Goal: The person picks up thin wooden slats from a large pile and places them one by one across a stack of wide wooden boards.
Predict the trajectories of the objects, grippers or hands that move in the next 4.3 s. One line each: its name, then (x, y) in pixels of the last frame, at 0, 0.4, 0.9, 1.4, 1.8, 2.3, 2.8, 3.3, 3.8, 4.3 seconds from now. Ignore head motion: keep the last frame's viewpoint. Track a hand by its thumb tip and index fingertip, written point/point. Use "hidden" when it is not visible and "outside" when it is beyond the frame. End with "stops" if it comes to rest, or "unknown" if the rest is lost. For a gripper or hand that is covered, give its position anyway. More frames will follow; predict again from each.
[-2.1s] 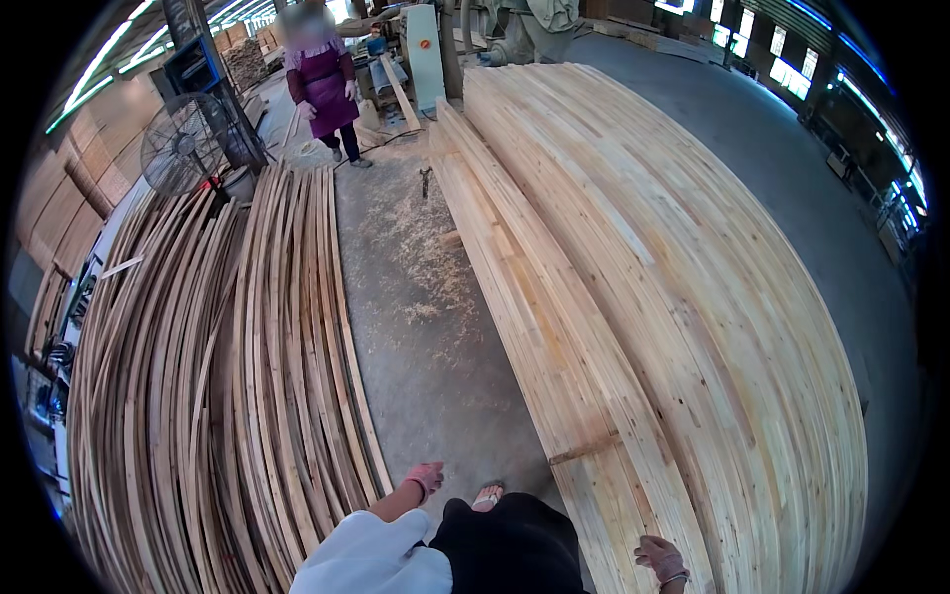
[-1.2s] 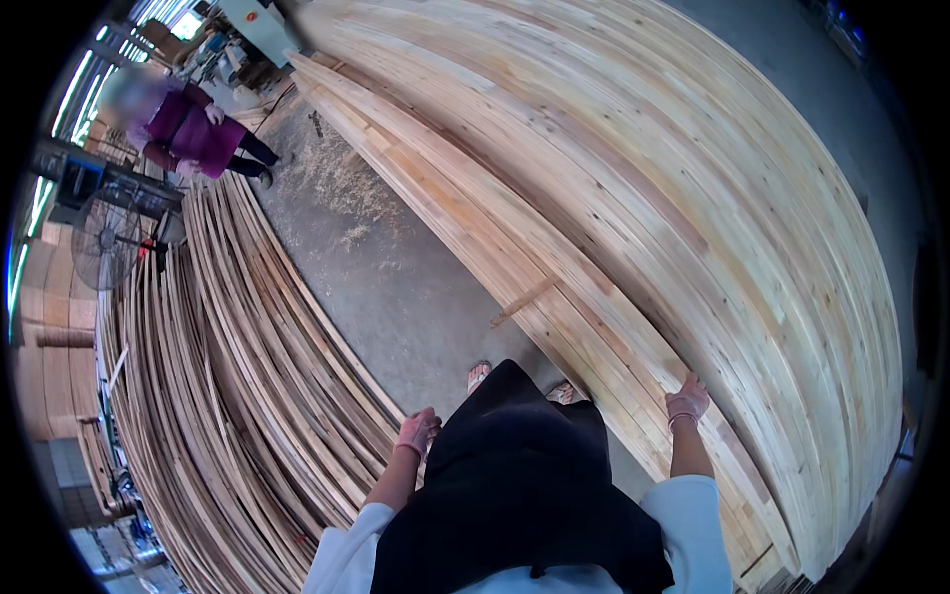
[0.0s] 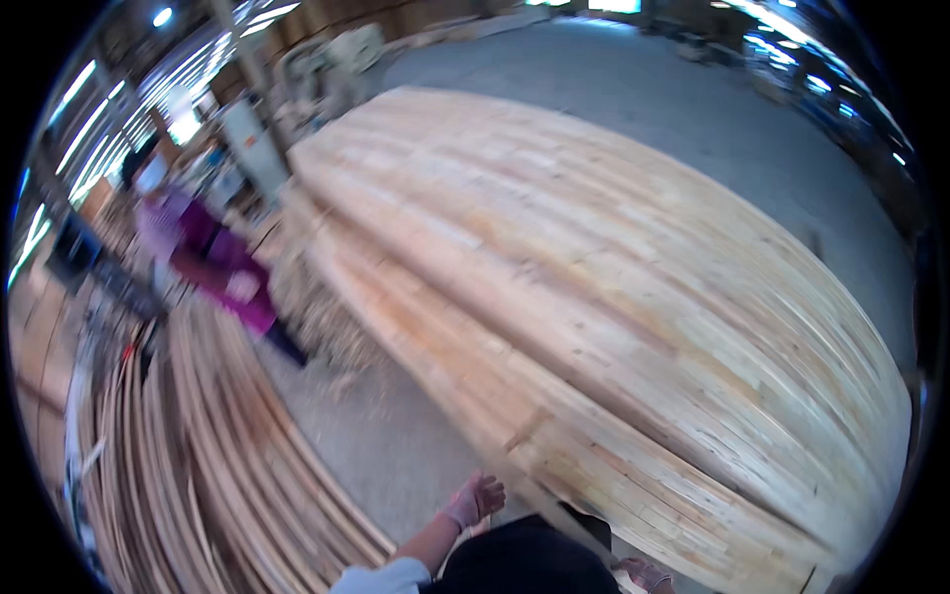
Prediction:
long thin wooden slat: (497, 463) (504, 500) (500, 493) (497, 490) (449, 455) (445, 446) (356, 380) (373, 381) (345, 368) (340, 358)
left hand: (480, 471)/(493, 481) (492, 465)/(500, 475) (482, 457)/(486, 463) (492, 473)/(487, 474) (466, 458)/(477, 465) (483, 477)/(499, 482) (358, 375)/(370, 378) (461, 483)/(481, 490) (403, 430)/(416, 435) (460, 497)/(468, 513)
right hand: (623, 571)/(612, 566) (604, 593)/(611, 584) outside outside outside/(652, 591) (536, 541)/(561, 528) outside (503, 502)/(525, 514) (581, 544)/(601, 546) (509, 510)/(517, 513)

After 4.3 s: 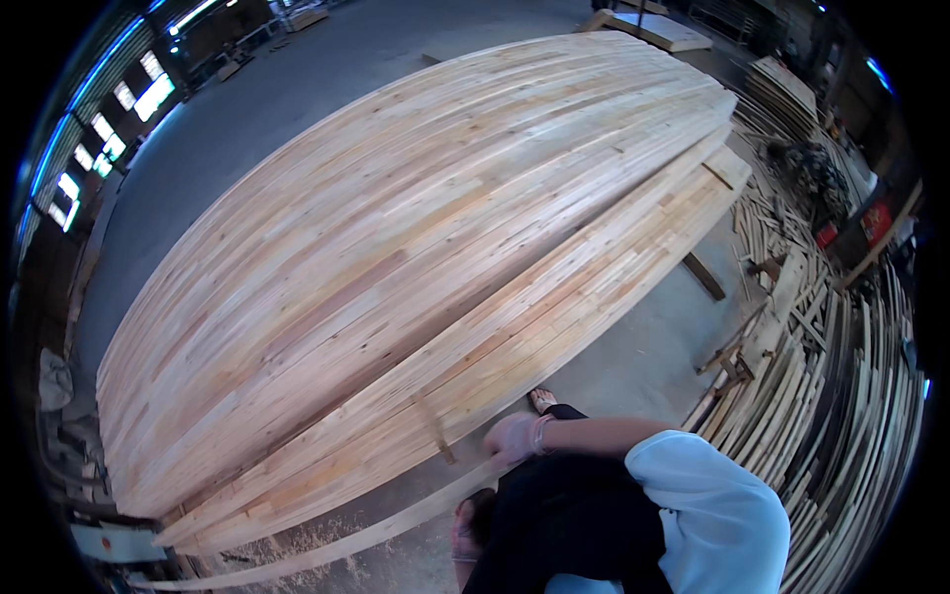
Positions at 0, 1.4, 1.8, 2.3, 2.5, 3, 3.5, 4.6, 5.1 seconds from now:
long thin wooden slat: (304, 561) outside outside outside outside hidden hidden hidden hidden
long thin wooden slat: hidden (380, 479) (362, 544) (367, 571) (397, 560) (435, 549) (432, 557) (288, 593) (265, 593)
left hand: (467, 505)/(488, 501) (454, 501)/(471, 478) (429, 503)/(443, 481) (415, 517)/(426, 505) (428, 513)/(436, 503) (504, 497)/(508, 489) (525, 451)/(530, 439) (332, 535)/(339, 526) (437, 509)/(448, 486)
right hand: (492, 465)/(502, 456) (620, 364)/(614, 364) (669, 370)/(659, 354) (650, 364)/(646, 350) (657, 353)/(653, 343) (597, 401)/(584, 383) (587, 405)/(569, 391) (617, 359)/(615, 352) (466, 494)/(447, 457)

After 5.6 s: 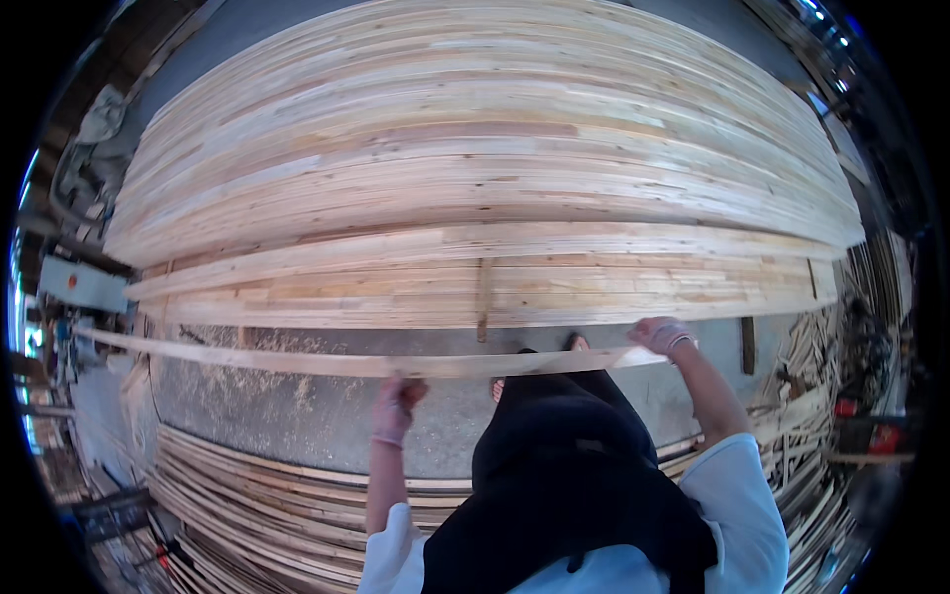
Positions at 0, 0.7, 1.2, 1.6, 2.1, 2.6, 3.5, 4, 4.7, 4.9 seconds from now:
long thin wooden slat: (319, 364) (350, 313) (223, 227) (223, 227) (223, 227) (223, 227) hidden hidden hidden hidden
long thin wooden slat: hidden hidden (543, 239) (502, 257) (434, 354) (402, 376) (456, 403) (413, 381) (349, 390) (295, 361)
left hand: (394, 376)/(406, 377) (463, 365)/(477, 366) (445, 431)/(465, 421) (456, 399)/(473, 398) (465, 356)/(482, 348) (453, 367)/(466, 363) (502, 393)/(510, 386) (630, 391)/(633, 383) (413, 379)/(423, 371) (323, 357)/(333, 351)
right hand: (628, 337)/(638, 331) (555, 323)/(554, 313) (639, 238)/(636, 236) (643, 274)/(644, 273) (668, 390)/(659, 382) (704, 411)/(707, 396) (717, 383)/(720, 370) (621, 389)/(615, 365) (760, 334)/(760, 332) (723, 342)/(723, 342)

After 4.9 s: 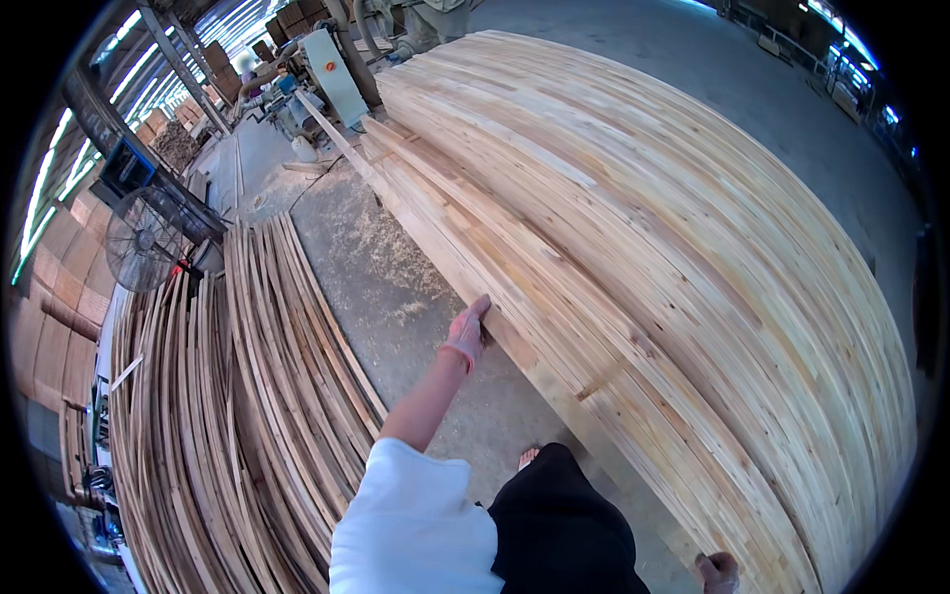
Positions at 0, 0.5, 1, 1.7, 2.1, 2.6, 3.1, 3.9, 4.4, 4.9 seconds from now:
long thin wooden slat: (460, 279) (480, 311) (468, 319) (423, 250) (366, 137) (366, 137) (366, 137) (366, 137) hidden hidden
long thin wooden slat: hidden hidden hidden hidden (705, 374) (665, 358) (579, 383) (551, 402) (562, 435) (540, 398)
left hand: (484, 296)/(491, 301) (545, 406)/(564, 410) (503, 357)/(511, 368) (557, 400)/(558, 413) (506, 447)/(509, 460) (530, 453)/(521, 463) (576, 404)/(592, 414) (578, 424)/(585, 432) (584, 450)/(590, 455) (598, 489)/(608, 497)
right hand: (706, 563)/(704, 566) (608, 442)/(615, 459) (646, 488)/(658, 497) (643, 439)/(640, 435) (728, 465)/(737, 456) (719, 478)/(717, 477) (648, 568)/(645, 566) outside outside (631, 535)/(638, 527)

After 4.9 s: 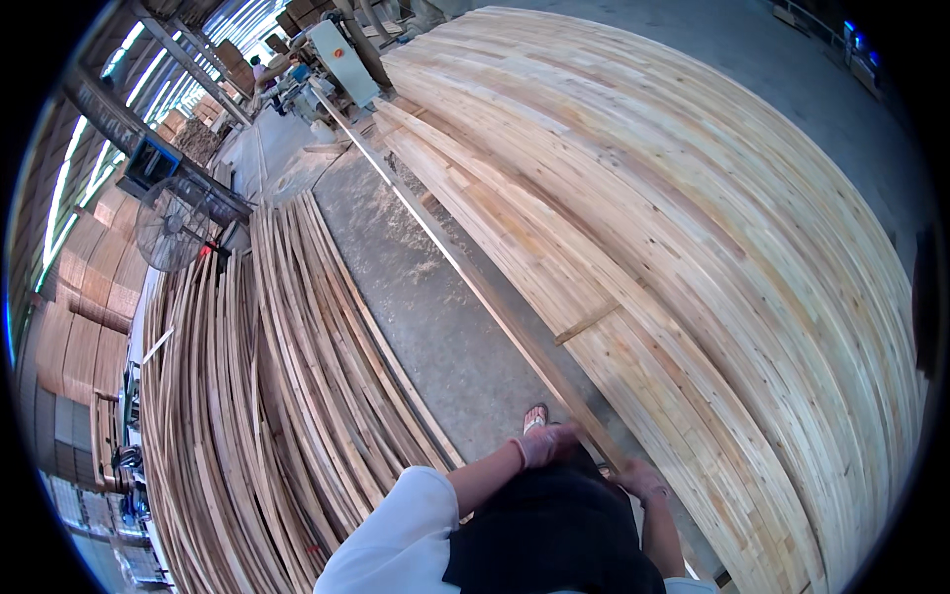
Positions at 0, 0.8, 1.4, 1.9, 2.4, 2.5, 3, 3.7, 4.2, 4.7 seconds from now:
long thin wooden slat: (497, 312) (460, 269) (429, 207) (476, 272) (468, 257) (472, 246) (338, 107) stops
long thin wooden slat: hidden hidden hidden hidden hidden hidden (660, 331) (588, 309) (517, 317) (498, 305)
left hand: (572, 421)/(584, 432) (516, 333)/(529, 345) (506, 298)/(532, 301) (504, 314)/(513, 327) (517, 344)/(527, 363) (540, 372)/(551, 388) (471, 308)/(492, 322) (498, 358)/(515, 370) (543, 336)/(558, 347) (526, 328)/(531, 338)
right hand: (611, 478)/(622, 472) (720, 572)/(725, 579) (606, 402)/(620, 421) (599, 401)/(619, 398) (572, 391)/(580, 402) (558, 363)/(565, 371) (696, 402)/(707, 405) (693, 444)/(695, 443) (626, 525)/(635, 512) (628, 570)/(643, 568)

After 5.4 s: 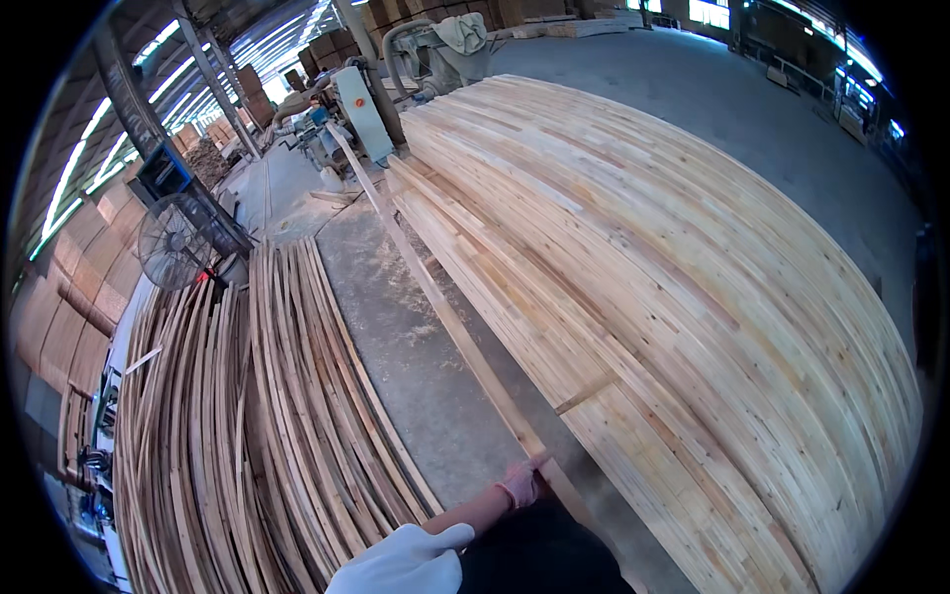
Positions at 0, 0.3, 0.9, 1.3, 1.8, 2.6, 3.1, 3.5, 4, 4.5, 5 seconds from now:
long thin wooden slat: (497, 394) (499, 381) (501, 386) (492, 357) (455, 284) (496, 344) (459, 303) (434, 253) hidden hidden hidden
long thin wooden slat: hidden hidden hidden hidden hidden hidden hidden (669, 400) (683, 423) (658, 427) (576, 461)
left hand: (547, 448)/(553, 454) (559, 496)/(565, 508) (581, 474)/(589, 479) (581, 464)/(587, 470) (483, 305)/(491, 308) (532, 408)/(542, 407) (501, 368)/(518, 379) (507, 367)/(508, 378) (536, 408)/(548, 425) (534, 405)/(545, 424) (543, 409)/(554, 424)
right hand: outside (611, 552)/(627, 543) (677, 549)/(680, 553) outside (697, 519)/(692, 533) (539, 403)/(552, 398) (576, 460)/(584, 464) (593, 430)/(598, 432) (708, 460)/(712, 459) (678, 488)/(678, 489) (609, 559)/(607, 565)

